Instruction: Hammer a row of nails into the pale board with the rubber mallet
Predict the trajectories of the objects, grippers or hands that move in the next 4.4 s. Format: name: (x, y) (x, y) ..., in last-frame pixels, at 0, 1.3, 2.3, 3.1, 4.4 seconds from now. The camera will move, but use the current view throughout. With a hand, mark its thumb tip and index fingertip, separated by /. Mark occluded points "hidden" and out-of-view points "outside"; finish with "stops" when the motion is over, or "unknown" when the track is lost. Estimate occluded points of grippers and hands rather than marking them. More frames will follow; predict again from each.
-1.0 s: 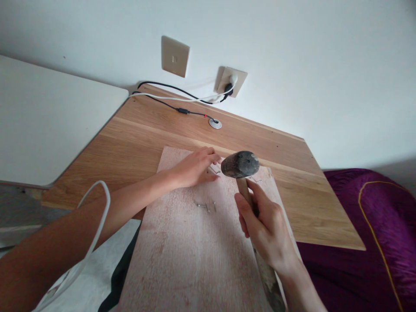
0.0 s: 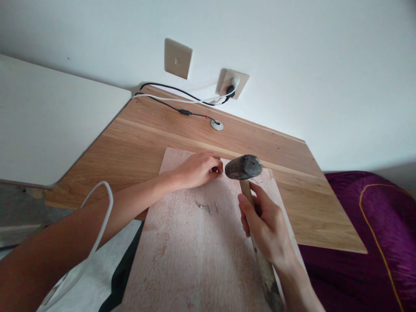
rubber mallet with pale handle: (255, 224) (259, 248) stops
left hand: (217, 172)/(219, 177) (225, 178)/(217, 176) (219, 210)/(218, 205) (219, 204)/(218, 205) (219, 205)/(221, 209)
right hand: (239, 195)/(237, 188) (245, 221)/(240, 213) stops

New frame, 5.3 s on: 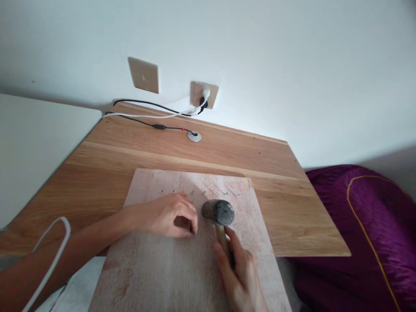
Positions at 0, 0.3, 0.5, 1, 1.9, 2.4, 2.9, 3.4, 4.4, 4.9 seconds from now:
rubber mallet with pale handle: (227, 258) (228, 265) (229, 270) (232, 268) (232, 270) (232, 273) (232, 272) (232, 275) (233, 267) (225, 244)
small steel nail: (194, 232) (195, 232) (195, 232) (196, 231) (198, 227) (197, 225) (198, 217) (189, 188) (181, 193) (183, 191)
left hand: (192, 235)/(191, 239) (190, 234)/(192, 239) (190, 234)/(192, 237) (193, 231)/(195, 233) (195, 229)/(196, 229) (194, 227)/(197, 227) (197, 221)/(198, 217) (190, 188)/(188, 188) (178, 191)/(180, 195) (181, 190)/(181, 193)

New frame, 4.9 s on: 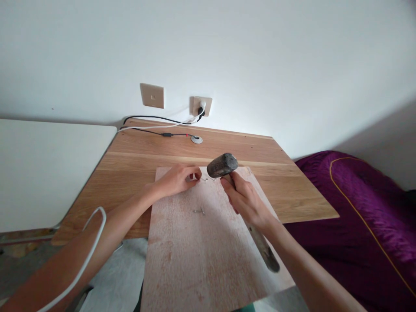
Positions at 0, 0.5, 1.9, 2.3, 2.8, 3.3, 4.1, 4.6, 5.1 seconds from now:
rubber mallet with pale handle: (242, 206) (235, 206) (233, 212) (233, 211) (238, 216) (242, 228) (241, 227) (241, 229) (228, 210)
small steel nail: (197, 211) (197, 211) (197, 211) (197, 211) (197, 211) (195, 198) (193, 179) stops
left hand: (197, 180)/(198, 182) (196, 182)/(201, 171) (193, 180)/(204, 172) (194, 180)/(205, 170) (195, 180)/(202, 171) (195, 218)/(198, 220) (190, 182)/(194, 181) (190, 180)/(193, 182) (188, 183)/(196, 171)
right hand: (223, 180)/(227, 187) (214, 181)/(215, 188) (211, 187)/(210, 191) (212, 185)/(211, 190) (217, 188)/(218, 195) (222, 199)/(221, 207) (222, 199)/(221, 205) (222, 200)/(221, 206) (209, 185)/(210, 191)

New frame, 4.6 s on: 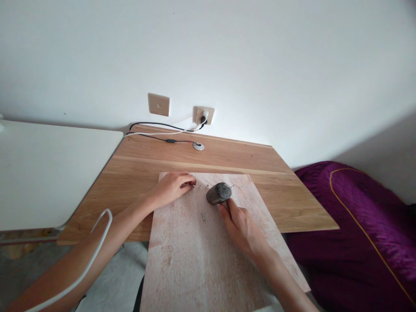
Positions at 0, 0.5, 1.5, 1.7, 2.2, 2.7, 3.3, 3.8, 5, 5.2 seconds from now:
rubber mallet with pale handle: (240, 236) (226, 216) (219, 216) (220, 217) (233, 230) (234, 231) (235, 234) (235, 236) (206, 214) (207, 214)
small steel nail: (203, 218) (203, 218) (203, 218) (203, 218) (203, 218) (193, 200) (183, 184) stops
left hand: (191, 185)/(194, 187) (190, 188)/(198, 177) (188, 187)/(199, 173) (188, 187)/(199, 173) (191, 188)/(198, 177) (202, 224)/(204, 230) (182, 185)/(184, 185) (181, 187)/(182, 188) (179, 190)/(189, 176) (178, 188)/(189, 177)
right hand: (222, 206)/(221, 212) (210, 191)/(210, 197) (204, 192)/(204, 197) (204, 192)/(204, 198) (216, 203)/(216, 210) (218, 206)/(217, 212) (218, 206)/(218, 212) (218, 206)/(218, 212) (192, 190)/(193, 198) (193, 191)/(194, 198)

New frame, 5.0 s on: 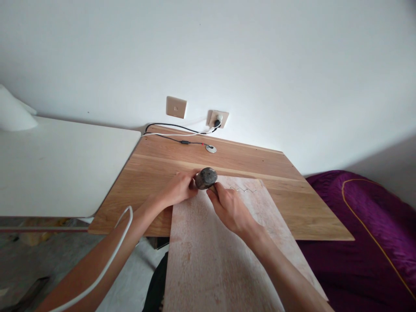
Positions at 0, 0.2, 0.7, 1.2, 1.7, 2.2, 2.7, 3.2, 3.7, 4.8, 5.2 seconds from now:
rubber mallet with pale handle: (227, 213) (228, 213) (227, 214) (241, 240) (258, 258) (233, 246) (319, 217) stops
pale wooden board: (229, 240) (229, 240) (229, 240) (229, 240) (229, 240) (229, 240) (229, 240) (239, 232) (296, 213) (297, 209) (297, 209)
left hand: (195, 189)/(206, 176) (195, 187)/(205, 177) (194, 187)/(205, 174) (197, 187)/(205, 175) (197, 186)/(205, 176) (199, 187)/(202, 178) (185, 231)/(188, 220) (204, 226)/(203, 218) (269, 213)/(271, 211) (243, 167)/(234, 169) (245, 169)/(235, 171)
right hand: (210, 190)/(210, 197) (211, 190)/(211, 197) (212, 191)/(213, 198) (230, 196)/(227, 206) (271, 214)/(259, 224) (267, 234)/(255, 226) (262, 282)/(256, 258) (258, 309)/(253, 273) (317, 264)/(309, 242) (231, 187)/(228, 191) (231, 188)/(229, 191)

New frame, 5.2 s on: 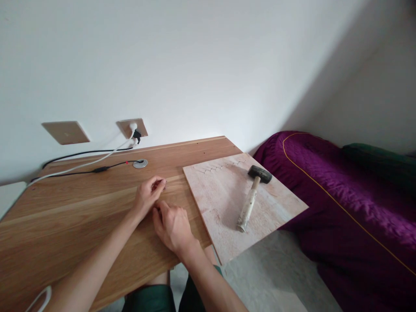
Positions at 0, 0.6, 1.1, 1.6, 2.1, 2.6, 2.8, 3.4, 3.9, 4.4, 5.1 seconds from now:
pale wooden board: (237, 197) (237, 197) (234, 197) (175, 238) (118, 276) stops
small steel nail: (121, 221) (121, 221) (121, 221) (121, 221) (121, 221) (98, 217) (99, 215) (91, 216) (101, 234) stops
left hand: (167, 181)/(165, 184) (171, 181)/(170, 178) (191, 169)/(188, 163) (120, 186)/(122, 189) (78, 208)/(87, 204) (90, 227)/(100, 217) (90, 225)/(102, 217) (91, 218)/(95, 219) (101, 218)/(109, 209) (105, 215)/(107, 217) (108, 218)/(109, 219)
right hand: (154, 211)/(157, 215) (216, 228)/(209, 220) (282, 191)/(283, 189) (238, 225)/(240, 213) (190, 253)/(194, 233) (145, 256)/(151, 240) stops

